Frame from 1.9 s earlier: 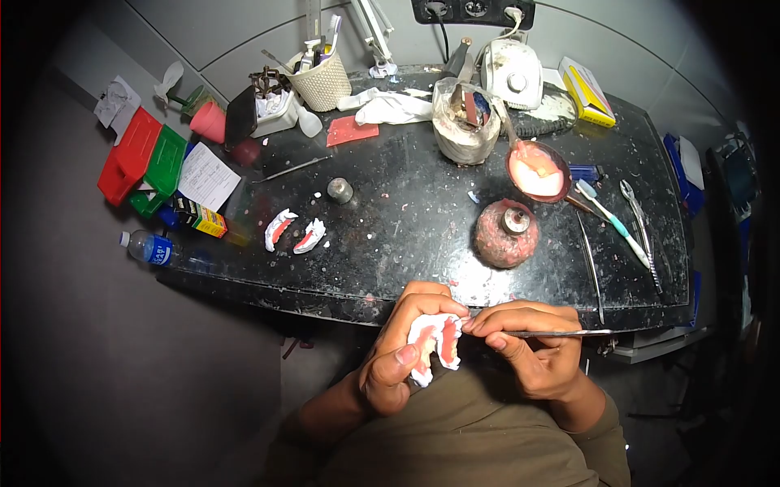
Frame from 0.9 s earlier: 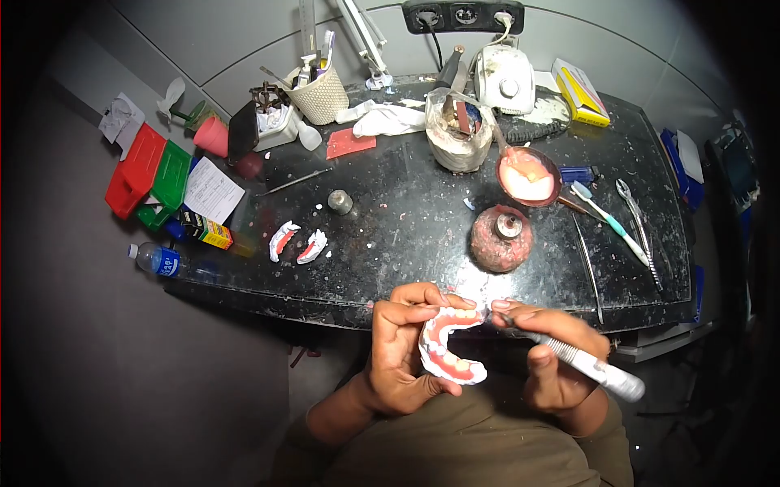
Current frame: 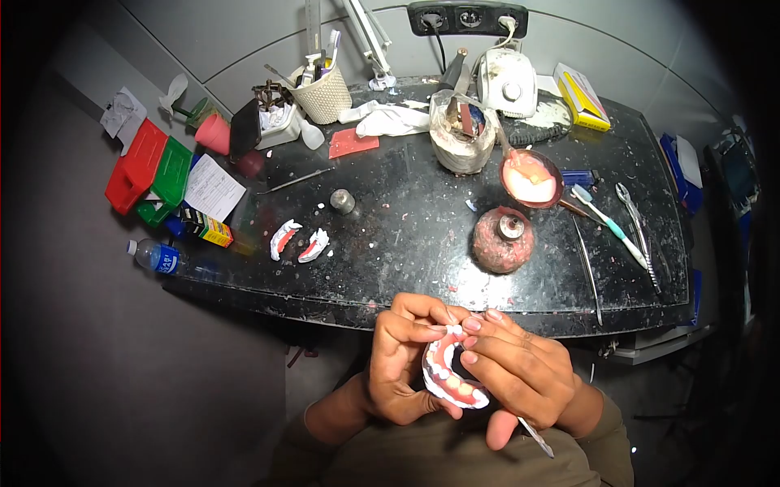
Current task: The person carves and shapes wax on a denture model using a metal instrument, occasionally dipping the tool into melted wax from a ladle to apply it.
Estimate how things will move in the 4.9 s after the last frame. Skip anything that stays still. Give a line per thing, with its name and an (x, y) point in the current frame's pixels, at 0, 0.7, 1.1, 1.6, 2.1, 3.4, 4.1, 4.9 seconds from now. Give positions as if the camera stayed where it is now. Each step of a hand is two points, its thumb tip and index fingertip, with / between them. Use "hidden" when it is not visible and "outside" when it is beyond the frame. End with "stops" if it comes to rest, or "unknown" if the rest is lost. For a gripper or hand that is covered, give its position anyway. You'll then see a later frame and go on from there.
white plaster denture model with pink wax and teeth: (447, 370) (443, 366) (442, 363) (442, 358) (432, 343) (434, 345) (432, 343) (422, 321)
flat-handled metal scalpel: (522, 421) (520, 416) (523, 414) (537, 403) (539, 344) (534, 339) (534, 339) (539, 394)
left hand: (462, 418)/(437, 331) (454, 419)/(437, 325) (445, 422)/(436, 321) (439, 410)/(441, 316) (412, 346)/(457, 305) (422, 351)/(459, 309) (415, 342)/(457, 309) (365, 297)/(444, 284)
right hand: (479, 449)/(472, 356) (471, 428)/(474, 351) (470, 426)/(479, 350) (483, 411)/(489, 351) (489, 340)/(484, 332) (483, 335)/(477, 330) (482, 337)/(476, 331) (481, 369)/(485, 344)

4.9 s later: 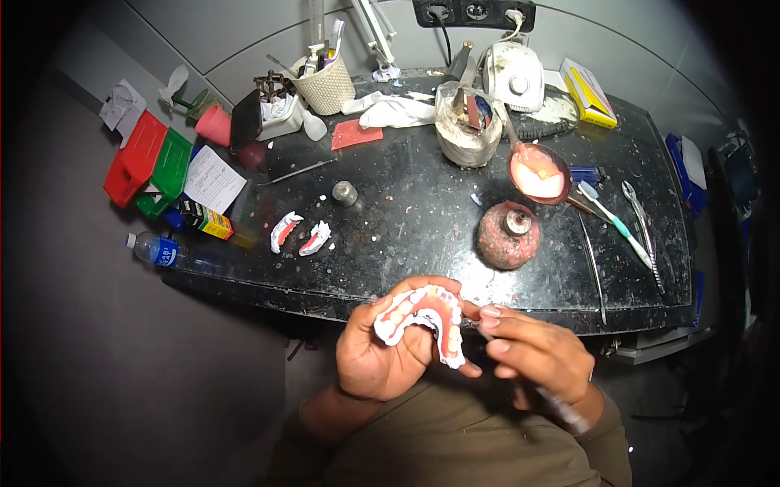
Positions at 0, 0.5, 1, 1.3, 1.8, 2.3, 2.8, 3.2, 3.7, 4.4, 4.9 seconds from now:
white plaster denture model with pink wax and teeth: (427, 318) (428, 322) (429, 324) (454, 468) (462, 290) (457, 267) (436, 217) (430, 217) (446, 236) stops
flat-handled metal scalpel: (546, 394) (532, 403) (601, 344) (589, 259) (555, 262) stops
thin metal wax spatula: (594, 268) (594, 268) (594, 268) (594, 268) (592, 246) (657, 238) (608, 220) (605, 222) (600, 225) (597, 224) (613, 198)
left hand: (368, 292)/(450, 280) (368, 302)/(452, 286) (380, 303)/(459, 297) outside/(506, 430) (434, 257)/(482, 255) (422, 233)/(477, 231) (387, 199)/(438, 178) (465, 270)/(417, 170) (477, 284)/(430, 175) (474, 286)/(440, 180) (473, 287)/(438, 180)
right hand: (487, 368)/(492, 342) (467, 370)/(469, 345) (573, 322)/(565, 295) (587, 259)/(562, 286) (610, 270)/(610, 269) (640, 249)/(642, 237) (595, 229)/(608, 217) (596, 226)/(603, 217) (606, 224)/(600, 219) (605, 223)/(600, 219) (620, 198)/(614, 193)

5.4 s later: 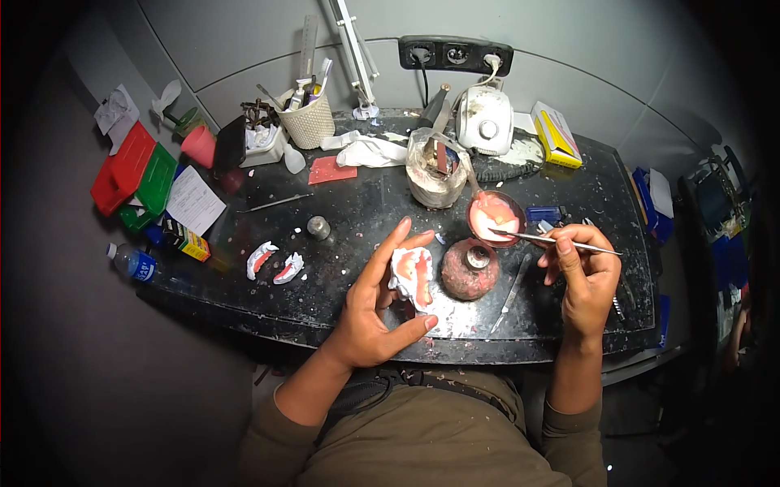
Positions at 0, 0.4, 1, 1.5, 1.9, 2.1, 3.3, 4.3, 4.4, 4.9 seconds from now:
white plaster denture model with pink wax and teeth: (412, 276) (414, 276) (395, 267) (404, 271) (410, 277) (410, 276) (421, 288) stops
thin metal wax spatula: (555, 241) (554, 241) (554, 242) (551, 254) (554, 258) (562, 245) (508, 293) stops
left hand: (434, 322)/(403, 223) (434, 325)/(404, 223) (404, 319)/(401, 220) (415, 323)/(403, 222) (425, 327)/(409, 229) (424, 327)/(406, 227) (433, 339)/(425, 239) unknown
right hand: (562, 238)/(557, 237) (560, 239)/(554, 237) (561, 238)/(555, 237) (563, 250)/(557, 249) (572, 252)/(563, 250) (578, 241)/(569, 240) (508, 291)/(509, 286) stops

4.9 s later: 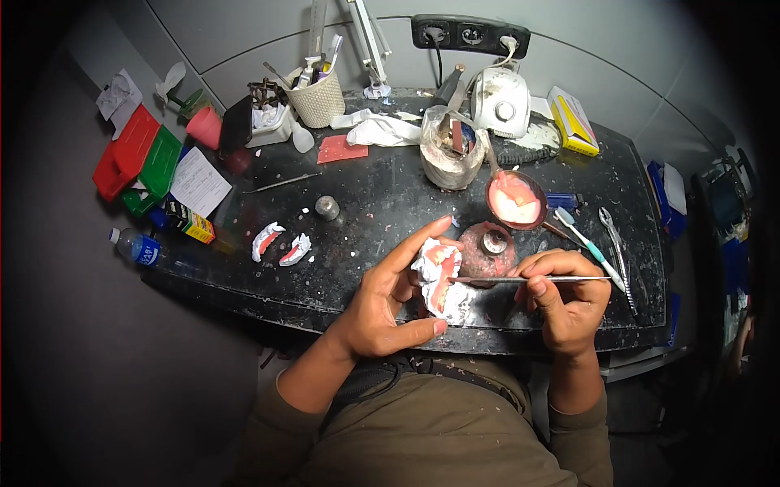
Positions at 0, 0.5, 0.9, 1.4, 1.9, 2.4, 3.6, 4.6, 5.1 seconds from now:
white plaster denture model with pink wax and teeth: (436, 273) (433, 265) (429, 262) (422, 256) (415, 250) (409, 251) (408, 261) (439, 293) (431, 304)
thin metal wax spatula: (529, 279) (578, 245) (583, 244) (555, 257) (555, 258) (554, 258) (548, 262) (528, 252) (528, 252)
left hand: (444, 330)/(442, 221) (445, 319)/(430, 215) (444, 315)/(424, 213) (440, 307)/(411, 205) (404, 286)/(420, 219) (374, 268)/(420, 224) (357, 267)/(432, 227) (431, 353)/(431, 230) (409, 370)/(439, 249)
right hand: (528, 279)/(527, 274) (584, 227)/(576, 243) (587, 227)/(579, 239) (550, 239)/(557, 263) (551, 239)/(557, 262) (551, 239)/(557, 262) (552, 242)/(552, 260) (538, 314)/(529, 311) (556, 286)/(562, 287)

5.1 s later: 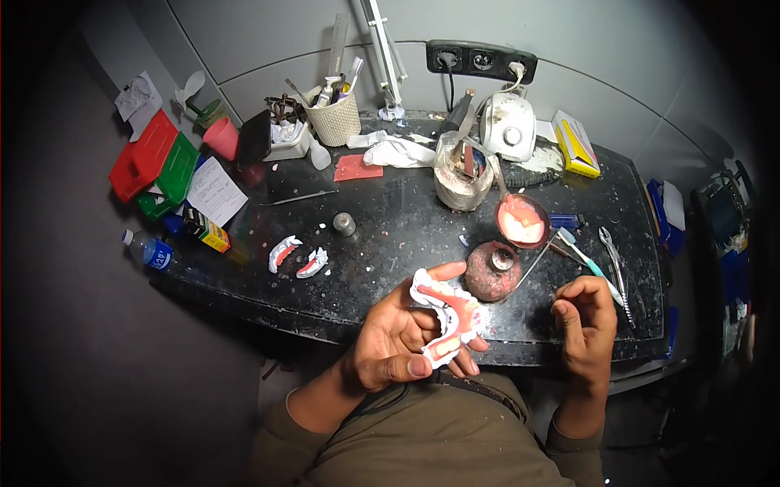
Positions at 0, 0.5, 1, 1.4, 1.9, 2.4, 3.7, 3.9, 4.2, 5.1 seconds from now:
white plaster denture model with pink wax and teeth: (447, 314) (460, 320) (461, 329) (461, 330) (460, 329) (460, 328) (450, 324) stops
flat-handled metal scalpel: hidden (595, 351) (537, 374) (537, 404) (534, 403) (531, 400) (541, 348) (540, 351) (535, 351) (535, 338)
left hand: (429, 372)/(453, 266) (460, 380)/(453, 266) (453, 391)/(460, 281) (456, 394)/(461, 288) (458, 390)/(456, 287) (457, 387)/(457, 286) (430, 350)/(462, 302) (433, 354)/(462, 300) (429, 352)/(460, 299) (428, 350)/(461, 302)
right hand: (558, 300)/(563, 301) (587, 339)/(578, 312) (504, 354)/(518, 336) (492, 358)/(500, 338) (491, 358)/(497, 335) (496, 350)/(498, 334) (500, 340)/(493, 332) (496, 343)/(489, 335) stops

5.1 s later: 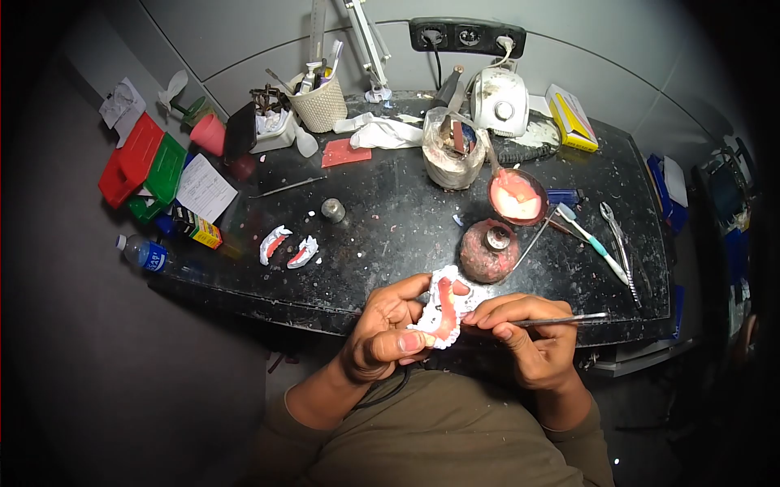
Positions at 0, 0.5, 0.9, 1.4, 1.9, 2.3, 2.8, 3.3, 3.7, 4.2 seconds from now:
white plaster denture model with pink wax and teeth: (441, 310) (441, 315) (440, 320) (449, 312) (450, 325) (449, 327) (449, 325) stops
flat-handled metal scalpel: (536, 321) (538, 313) (534, 301) (547, 362) (519, 408) stops
left hand: (417, 339)/(455, 285) (420, 359)/(459, 284) (415, 373)/(458, 282) (439, 362)/(451, 280) (450, 391)/(459, 290) (458, 386)/(459, 290) (452, 389)/(457, 289) (448, 381)/(459, 290) (444, 377)/(454, 288) (443, 374)/(454, 288)
right hand: (491, 326)/(483, 323) (496, 321)/(486, 319) (511, 308)/(492, 311) (505, 341)/(504, 313) (468, 360)/(476, 333) (469, 357)/(475, 333) (472, 352)/(479, 330) stops

